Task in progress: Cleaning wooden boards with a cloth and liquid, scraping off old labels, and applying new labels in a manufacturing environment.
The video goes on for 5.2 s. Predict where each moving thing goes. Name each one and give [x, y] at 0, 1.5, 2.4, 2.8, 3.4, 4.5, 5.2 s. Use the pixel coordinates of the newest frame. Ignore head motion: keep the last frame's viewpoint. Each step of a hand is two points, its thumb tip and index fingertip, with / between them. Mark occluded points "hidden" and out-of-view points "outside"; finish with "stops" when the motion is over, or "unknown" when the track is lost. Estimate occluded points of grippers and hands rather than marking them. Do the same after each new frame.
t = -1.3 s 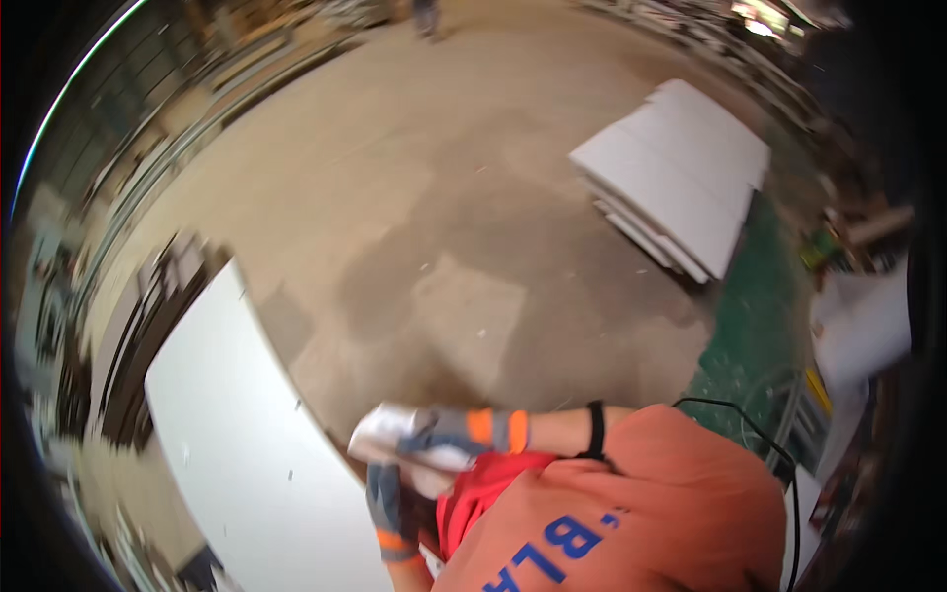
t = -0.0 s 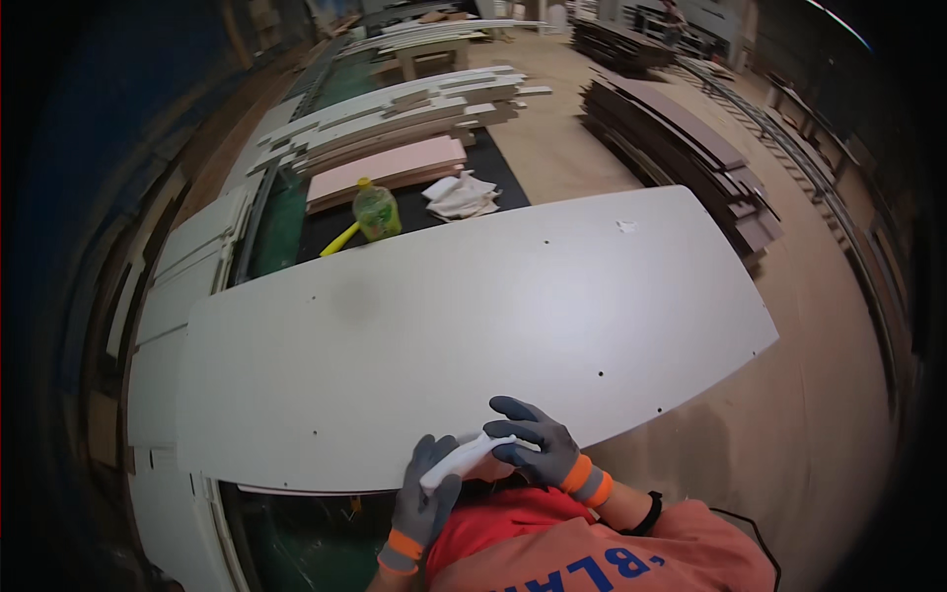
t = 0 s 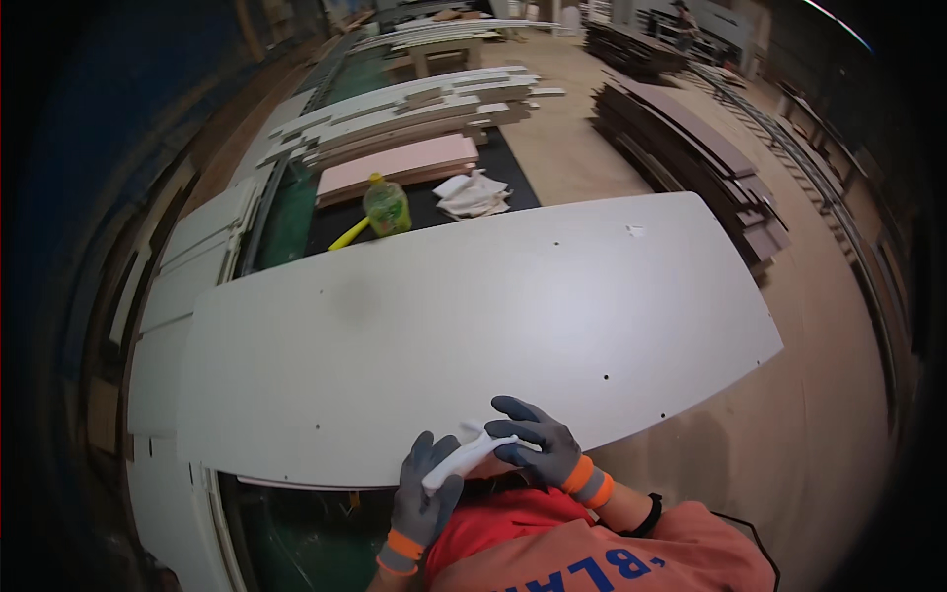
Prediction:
white wiping cloth: [466, 457] [264, 531] [234, 464] [247, 436] hidden [356, 477] [355, 482]
left hand: [457, 475]/[452, 446] [260, 574]/[249, 555] [218, 464]/[233, 457] [222, 440]/[249, 447] [282, 417]/[306, 410] [201, 410]/[199, 397] [205, 430]/[200, 417]
right hand: [504, 452]/[492, 425] [254, 509]/[253, 511] [235, 461]/[229, 448] [248, 444]/[267, 407] [290, 473]/[297, 449] [359, 476]/[359, 467] [356, 482]/[357, 471]

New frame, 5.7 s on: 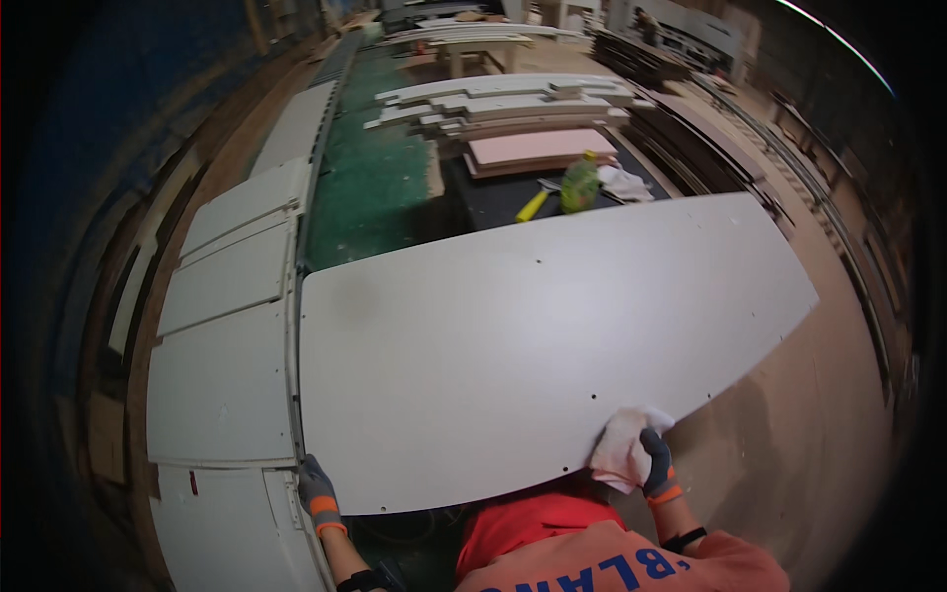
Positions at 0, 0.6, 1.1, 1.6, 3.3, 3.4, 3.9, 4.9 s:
white wiping cloth: [626, 447] [611, 419] [477, 456] [449, 541] [567, 354] [550, 353] [534, 400] [492, 506]
yellow air blow gun with hose: hidden [459, 510] [459, 510] [459, 510] [459, 510] [459, 510] [459, 510] [453, 588]
left hand: [308, 456]/[308, 463] [353, 572]/[356, 571] [383, 591]/[389, 579] [443, 555]/[412, 534] [459, 530]/[463, 523] [459, 530]/[461, 524] [494, 485]/[485, 484] outside
right hand: [643, 433]/[628, 422] [628, 399]/[609, 392] [488, 437]/[473, 442] [451, 541]/[445, 542] [566, 362]/[554, 339] [558, 371]/[549, 334] [514, 366]/[505, 333] [492, 509]/[479, 489]

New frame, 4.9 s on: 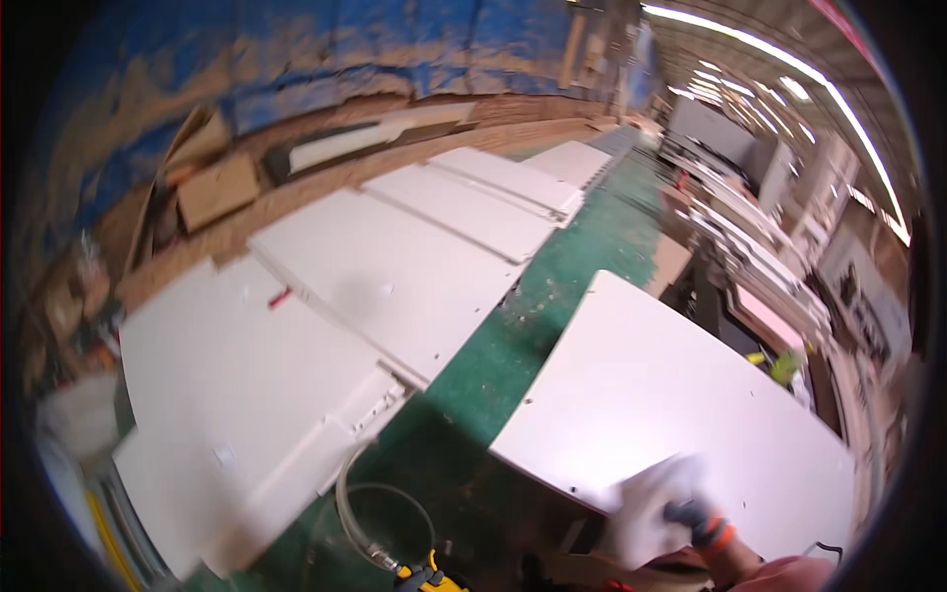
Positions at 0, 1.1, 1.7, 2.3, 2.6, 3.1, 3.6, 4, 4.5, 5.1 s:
white wiping cloth: [651, 511] [739, 570] [777, 532] [790, 553] [781, 557] [796, 542] [766, 546] [750, 553] [743, 555] [741, 545]
yellow air blow gun with hose: [435, 579] [555, 545] [627, 521] [766, 446] [782, 423] [789, 426] [779, 420] [775, 418] [770, 420] [751, 407]
left hand: [421, 570]/[433, 576] [645, 556]/[631, 537] [708, 551]/[689, 544] [809, 468]/[787, 466] [821, 447]/[802, 444] [818, 443]/[800, 441] [811, 426]/[797, 438] [805, 422]/[794, 435] [799, 422]/[790, 435] [785, 413]/[778, 428]
right hand: [664, 507]/[643, 494] [749, 589]/[731, 579] [774, 556]/[773, 539] [789, 575]/[781, 571] [779, 576]/[777, 560] [794, 563]/[795, 543] [778, 545]/[759, 532] [758, 553]/[744, 541] [750, 557]/[740, 545] [748, 548]/[743, 537]

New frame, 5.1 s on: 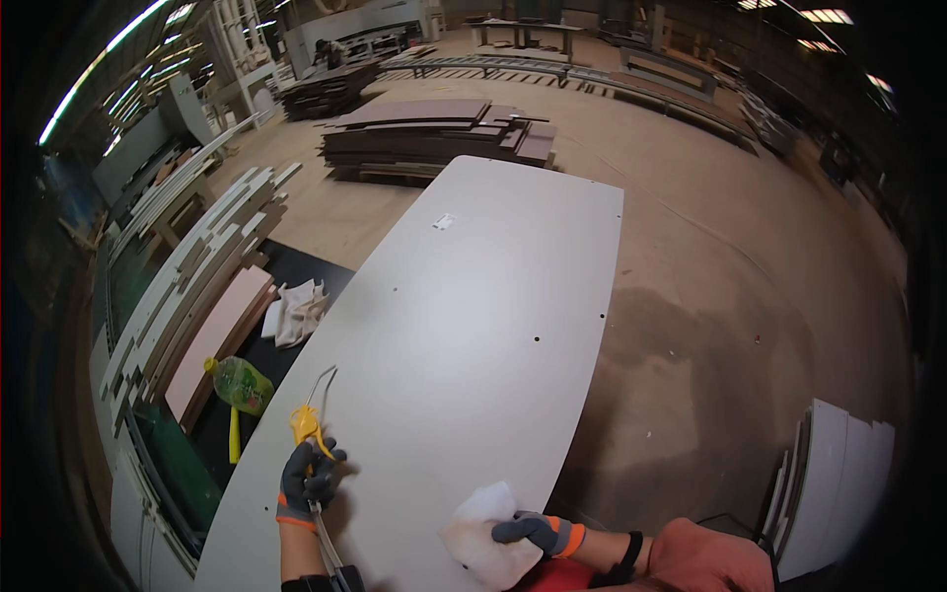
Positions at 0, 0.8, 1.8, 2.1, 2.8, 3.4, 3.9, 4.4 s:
white wiping cloth: [488, 536] [461, 516] [525, 536] [497, 548] outside hidden hidden outside
left hand: [303, 439]/[328, 440] [407, 554]/[424, 540] outside/[454, 579] outside unknown
right hand: [497, 528]/[479, 518] [468, 514]/[453, 498] [525, 545]/[505, 535] [502, 553]/[482, 537] outside unknown

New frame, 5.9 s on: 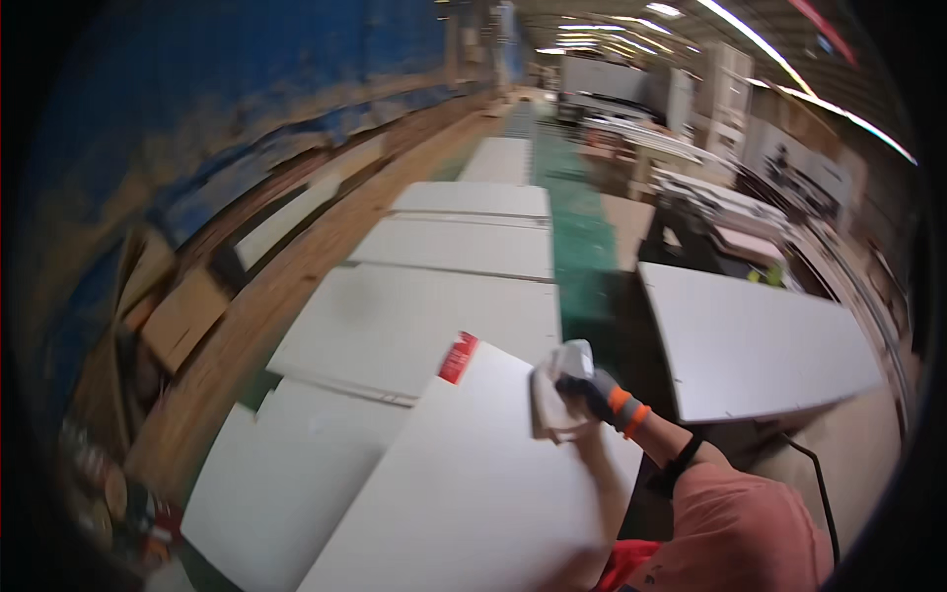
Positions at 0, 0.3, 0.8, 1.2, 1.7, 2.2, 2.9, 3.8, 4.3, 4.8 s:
white wiping cloth: [562, 391] [706, 384] [842, 455] [861, 462] [863, 409] [861, 379] [831, 361] [843, 369] [838, 365] [814, 354]
yellow air blow gun with hose: hidden hidden [505, 483] [665, 392] [669, 376] [721, 369] [799, 352] [708, 419] [737, 458] hidden
white board with red label: [473, 496] [560, 472] [698, 486] [750, 460] [768, 424] [776, 415] [774, 402] stops
left hand: outside outside [515, 507]/[512, 525] [669, 408]/[664, 424] [676, 387]/[665, 398] [726, 382]/[724, 396] [803, 360]/[798, 363] [713, 408]/[700, 413] [737, 462]/[735, 444] [806, 345]/[802, 334]
right hand: [568, 385]/[567, 389] [712, 372]/[706, 381] [844, 453]/[840, 457] [863, 456]/[859, 457] [869, 398]/[865, 407] [865, 370]/[861, 376] [835, 369]/[835, 358] [844, 379]/[845, 365] [841, 375]/[840, 361] [820, 366]/[816, 349]

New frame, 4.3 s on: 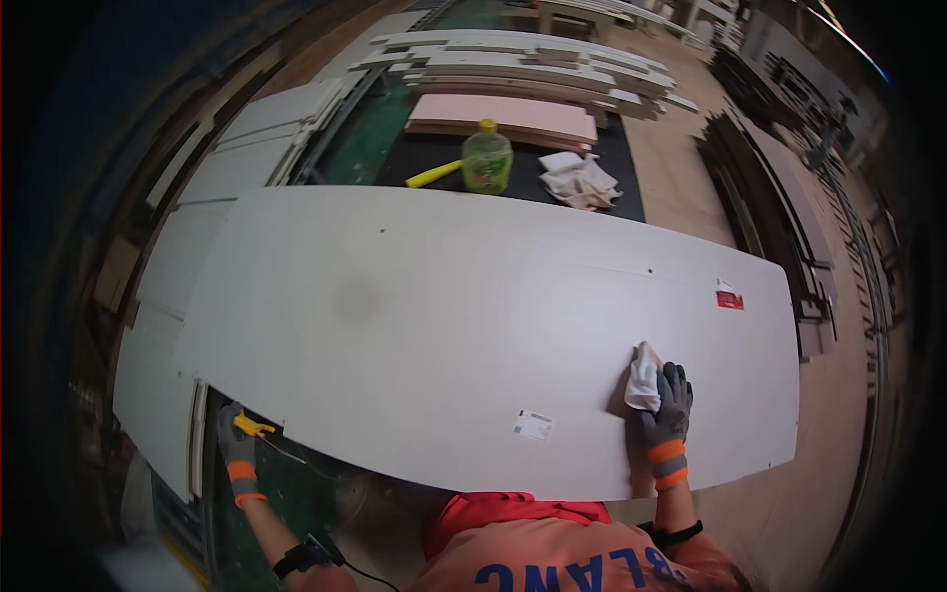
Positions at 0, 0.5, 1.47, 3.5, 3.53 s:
white wiping cloth: [644, 377] [521, 341] [395, 325] hidden hidden
scraper with yellow handle: [436, 173] [436, 173] [427, 184] [618, 527] [620, 532]
left hand: [242, 430]/[235, 410] [241, 350]/[232, 329] [413, 265]/[428, 262] [648, 552]/[637, 546] [650, 544]/[639, 538]
right hand: [639, 404]/[656, 371] [527, 374]/[535, 330] [413, 172]/[430, 168] [620, 531]/[657, 521] [612, 536]/[656, 519]

